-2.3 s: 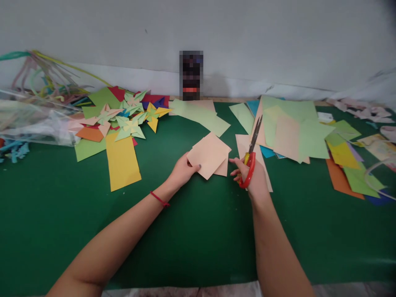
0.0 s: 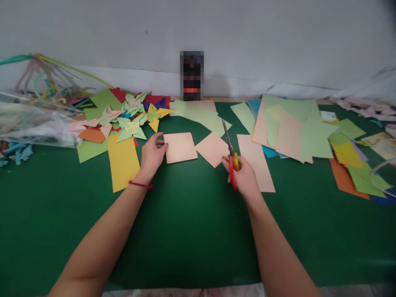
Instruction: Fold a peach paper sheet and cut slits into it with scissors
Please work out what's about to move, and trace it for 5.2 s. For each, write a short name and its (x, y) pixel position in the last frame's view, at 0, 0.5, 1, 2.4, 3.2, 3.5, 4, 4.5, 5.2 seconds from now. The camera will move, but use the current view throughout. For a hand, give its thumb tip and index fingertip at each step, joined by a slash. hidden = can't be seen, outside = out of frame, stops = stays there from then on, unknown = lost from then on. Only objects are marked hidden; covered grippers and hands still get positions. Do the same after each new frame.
scissors with red and yellow handles: (231, 157) (234, 157) (244, 154) (234, 156) (244, 153) (245, 152) (247, 153) (250, 152) (247, 154)
creased peach paper sheet: (212, 148) (212, 148) (217, 149) (207, 156) (209, 161) (209, 161) (212, 162) (214, 166) (206, 169)
left hand: (168, 144)/(164, 133) (219, 170)/(215, 152) (215, 166)/(216, 166) (195, 166)/(196, 167) (193, 167)/(192, 168) (186, 163)/(191, 168) (192, 167)/(190, 162) (199, 174)/(204, 176) (195, 173)/(192, 155)
right hand: (223, 161)/(227, 163) (225, 161)/(229, 162) (233, 156)/(237, 160) (215, 168)/(227, 166) (223, 164)/(233, 163) (223, 163)/(233, 163) (225, 162)/(235, 163) (229, 160)/(238, 163) (223, 163)/(234, 164)

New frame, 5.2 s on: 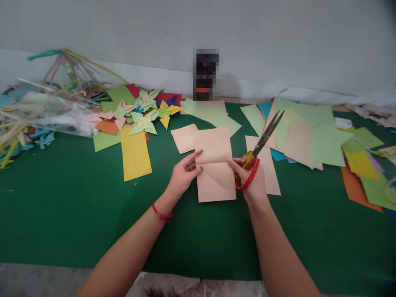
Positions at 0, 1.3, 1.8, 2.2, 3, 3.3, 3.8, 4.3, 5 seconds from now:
scissors with red and yellow handles: (256, 153) (266, 154) (284, 159) (283, 157) (278, 155) (243, 153) (238, 155) (241, 155) (249, 152)
creased peach paper sheet: (215, 164) (224, 166) (230, 162) (227, 154) (220, 150) (204, 136) (215, 156) (213, 164) (206, 121)
left hand: (204, 168)/(201, 150) (206, 167)/(208, 161) (215, 180)/(219, 175) (204, 167)/(206, 165) (202, 160)/(201, 167) (197, 143)/(196, 151) (204, 153)/(202, 157) (195, 167)/(193, 173) (190, 135)/(190, 144)
right hand: (231, 161)/(242, 163) (241, 156)/(253, 161) (254, 155)/(266, 162) (252, 155)/(263, 161) (258, 154)/(257, 161) (234, 156)/(232, 164) (231, 156)/(227, 164) (234, 154)/(230, 166) (245, 159)/(227, 160)

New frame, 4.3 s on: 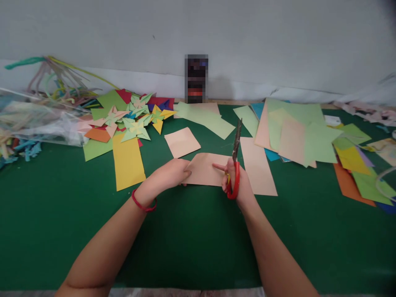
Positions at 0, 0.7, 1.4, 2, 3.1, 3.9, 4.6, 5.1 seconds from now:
scissors with red and yellow handles: (235, 159) (242, 156) (221, 167) stops
creased peach paper sheet: (207, 169) (197, 126) (196, 111) (196, 117) (205, 126) stops
left hand: (190, 173)/(188, 179) (182, 141)/(182, 151) (178, 133)/(182, 146) (180, 137)/(182, 147) (188, 143)/(189, 159) (187, 144)/(189, 159) stops
right hand: (228, 158)/(225, 170) (239, 163)/(221, 165) (217, 169)/(215, 181) (215, 170)/(215, 182) stops

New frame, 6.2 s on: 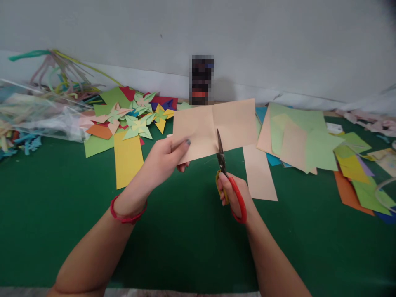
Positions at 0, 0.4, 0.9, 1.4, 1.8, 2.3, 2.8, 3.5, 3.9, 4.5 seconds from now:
creased peach paper sheet: (209, 130) (208, 131) (207, 130) (207, 130) (206, 128) (212, 139) (211, 143) stops
left hand: (189, 145)/(188, 161) (189, 146)/(188, 162) (188, 145)/(186, 162) (188, 145)/(187, 160) (187, 144)/(185, 159) (194, 152)/(191, 165) (195, 155)/(188, 173) stops
right hand: (218, 173)/(220, 189) (218, 173)/(222, 189) (218, 172)/(224, 190) (218, 175)/(227, 191) (220, 179)/(217, 184) (216, 176)/(211, 182) (216, 175)/(215, 186) (219, 174)/(217, 187) stops

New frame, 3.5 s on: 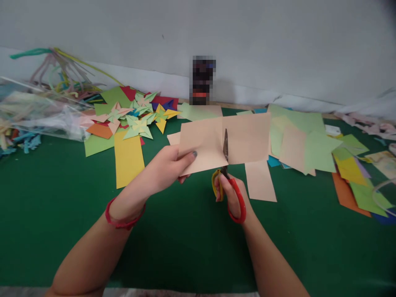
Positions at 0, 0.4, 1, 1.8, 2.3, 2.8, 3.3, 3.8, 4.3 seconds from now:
creased peach paper sheet: (213, 144) (213, 144) (214, 145) (213, 143) (204, 147) (207, 151) stops
left hand: (198, 156)/(190, 173) (199, 158)/(191, 175) (197, 158)/(191, 174) (195, 149)/(193, 168) (196, 152)/(194, 162) (195, 157)/(193, 173) (197, 157)/(198, 167) stops
right hand: (219, 175)/(217, 188) (220, 175)/(217, 188) (219, 175)/(220, 189) (218, 175)/(223, 190) (221, 180)/(210, 179) (215, 175)/(212, 186) (217, 175)/(213, 187) (218, 175)/(215, 188) (217, 176)/(216, 189)

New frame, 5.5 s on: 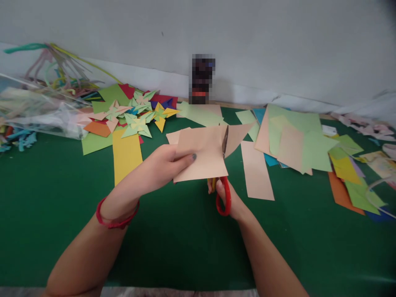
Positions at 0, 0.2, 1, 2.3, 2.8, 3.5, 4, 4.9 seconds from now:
scissors with red and yellow handles: (222, 180) (223, 183) (227, 180) (228, 179) (229, 179) (228, 174) (235, 163) (254, 159)
creased peach paper sheet: (203, 153) (203, 158) (205, 164) (205, 164) (205, 164) (204, 165) (202, 161) (210, 184)
left hand: (195, 157)/(195, 168) (197, 161)/(193, 176) (199, 167)/(185, 178) (201, 165)/(189, 179) (202, 166)/(189, 178) (199, 168)/(189, 180) (197, 164)/(187, 175) (209, 184)/(204, 189)
right hand: (216, 180)/(210, 189) (213, 178)/(209, 183) (216, 176)/(213, 189) (216, 176)/(216, 192) (218, 177)/(219, 196) (221, 171)/(223, 193) (226, 168)/(228, 174) (243, 166)/(226, 165)

